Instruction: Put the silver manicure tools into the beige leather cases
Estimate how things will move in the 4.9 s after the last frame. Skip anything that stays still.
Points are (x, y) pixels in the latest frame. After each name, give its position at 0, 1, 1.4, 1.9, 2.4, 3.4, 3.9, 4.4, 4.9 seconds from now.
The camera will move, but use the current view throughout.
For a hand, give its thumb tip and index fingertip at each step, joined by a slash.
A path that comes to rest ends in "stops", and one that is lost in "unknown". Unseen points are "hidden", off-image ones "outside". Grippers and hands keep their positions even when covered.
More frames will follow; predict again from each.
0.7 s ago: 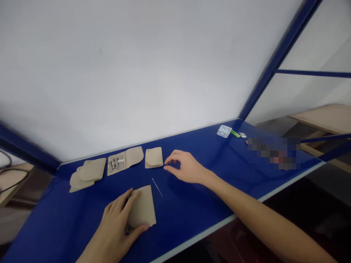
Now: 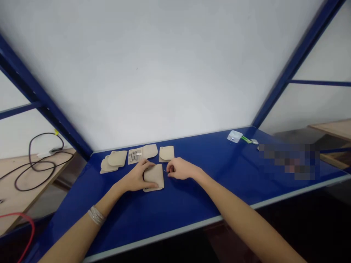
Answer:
beige leather case: (154, 178) (154, 176) (157, 175) (156, 175) (160, 171) (153, 165) (155, 165) (161, 174) (161, 175)
thin silver manicure pick: hidden hidden hidden hidden hidden (165, 179) (156, 177) (161, 165) (163, 165)
left hand: (157, 186)/(157, 166) (155, 171)/(150, 168) (151, 173)/(150, 166) (149, 168)/(148, 167) (149, 169)/(149, 165) (140, 162)/(139, 160) (153, 174)/(144, 157) (158, 180)/(152, 161) (159, 181)/(153, 162)
right hand: (170, 177)/(169, 174) (156, 178)/(151, 167) (164, 167)/(157, 165) (157, 171)/(152, 167) (169, 160)/(170, 162) (171, 177)/(169, 179) (159, 180)/(153, 180) (161, 166)/(163, 158) (162, 164)/(165, 155)

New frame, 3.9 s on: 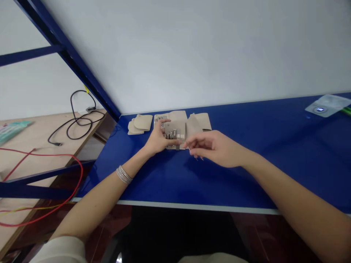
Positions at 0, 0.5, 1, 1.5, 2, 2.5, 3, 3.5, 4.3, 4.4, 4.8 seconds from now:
beige leather case: (184, 134) (191, 144) (191, 145) (192, 145) (192, 146) (191, 148) (194, 149) stops
thin silver manicure pick: (186, 147) (193, 133) (195, 134) (193, 137) (190, 148) hidden hidden hidden hidden hidden hidden
left hand: (181, 142)/(171, 122) (189, 150)/(181, 127) (189, 151)/(182, 129) (190, 151)/(185, 130) (189, 151)/(186, 134) (190, 157)/(187, 137) (190, 155)/(191, 138) (191, 152)/(191, 138) (191, 149)/(192, 141) (191, 151)/(192, 141) (190, 154)/(191, 143)
right hand: (191, 150)/(184, 149) (194, 134)/(197, 124) (195, 131)/(200, 121) (195, 132)/(200, 123) (192, 142)/(192, 137) (186, 145)/(187, 137) (188, 145)/(188, 140) (190, 145)/(186, 138) (191, 143)/(185, 135) (191, 144)/(185, 136) (191, 146)/(186, 137)

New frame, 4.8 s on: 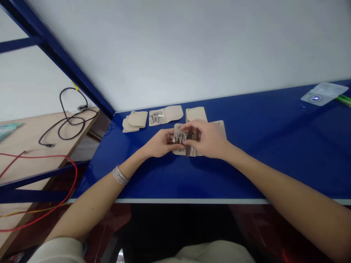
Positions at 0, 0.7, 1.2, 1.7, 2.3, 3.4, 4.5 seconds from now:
beige leather case: (191, 142) (191, 143) (196, 144) (189, 138) (190, 145) (184, 151) (165, 156)
silver nail clipper: hidden (186, 138) (199, 122) (211, 133) hidden hidden (186, 139)
silver nail clipper: hidden hidden (179, 140) (174, 131) (184, 135) (196, 140) (194, 137)
silver nail clipper: hidden hidden (174, 139) (171, 130) (180, 135) (199, 140) hidden
left hand: (186, 149)/(187, 138) (185, 150)/(187, 134) (185, 149)/(186, 135) (180, 137)/(177, 136) (188, 145)/(183, 142) (173, 151)/(177, 137) (179, 141)/(180, 137)
right hand: (187, 141)/(181, 132) (186, 141)/(180, 130) (198, 123)/(197, 112) (210, 130)/(205, 121) (182, 138)/(178, 132) (197, 133)/(196, 132) (195, 139)/(191, 139)

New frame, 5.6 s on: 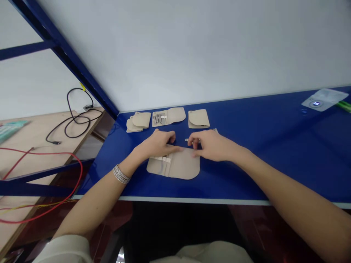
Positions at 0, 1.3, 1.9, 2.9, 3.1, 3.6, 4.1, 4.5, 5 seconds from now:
beige leather case: (173, 163) (182, 160) stops
thin silver manicure pick: (164, 166) (177, 165) (177, 168) (175, 164) stops
silver nail clipper: (187, 140) hidden (194, 138) (188, 140) (186, 138) (187, 134) (188, 134) (184, 127) (185, 130)
silver nail clipper: hidden hidden hidden (193, 140) (190, 136) (191, 130) (193, 129) (190, 126) (191, 129)
left hand: (184, 151)/(172, 144) (186, 147)/(184, 141) (187, 159)/(192, 154) (186, 142)/(186, 135) (184, 140)/(185, 140) (183, 137)/(186, 137) (183, 136)/(184, 137) (180, 132)/(180, 136) (185, 137)/(182, 142)
right hand: (193, 156)/(190, 148) (201, 130)/(201, 129) (200, 141)/(199, 139) (192, 140)/(193, 139) (189, 141)/(189, 137) (184, 137)/(185, 135) (185, 133)/(187, 137) (186, 133)/(190, 137) (190, 134)/(194, 138)

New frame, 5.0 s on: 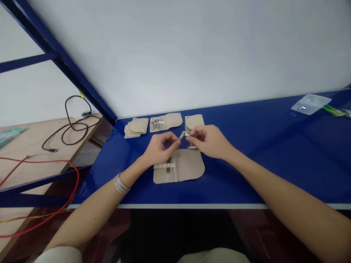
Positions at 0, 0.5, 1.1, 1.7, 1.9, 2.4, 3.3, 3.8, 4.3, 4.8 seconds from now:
left hand: (182, 142)/(179, 147) (183, 140)/(177, 141) (176, 135)/(176, 143) (179, 138)/(178, 142) (180, 139)/(179, 141) (178, 139)/(178, 144) (183, 147)/(183, 149) (183, 145)/(182, 141) (185, 147)/(182, 148) (180, 141)/(180, 145)
right hand: (187, 139)/(190, 143) (189, 140)/(191, 143) (190, 133)/(194, 138) (189, 135)/(190, 136) (188, 143)/(190, 142) (186, 142)/(186, 142) (182, 144)/(180, 143) (184, 139)/(183, 137) (180, 145)/(182, 143) (186, 135)/(186, 132)

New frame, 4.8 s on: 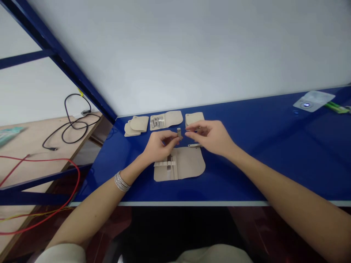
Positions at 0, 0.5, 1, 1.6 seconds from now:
silver nail clipper: (189, 130) (213, 139) (203, 138) (187, 138)
left hand: (181, 139)/(180, 143) (181, 140)/(178, 142) (183, 144)/(180, 145) (184, 146)/(184, 146)
right hand: (187, 132)/(187, 129) (205, 138)/(210, 137) (184, 140)/(187, 136) (183, 140)/(192, 134)

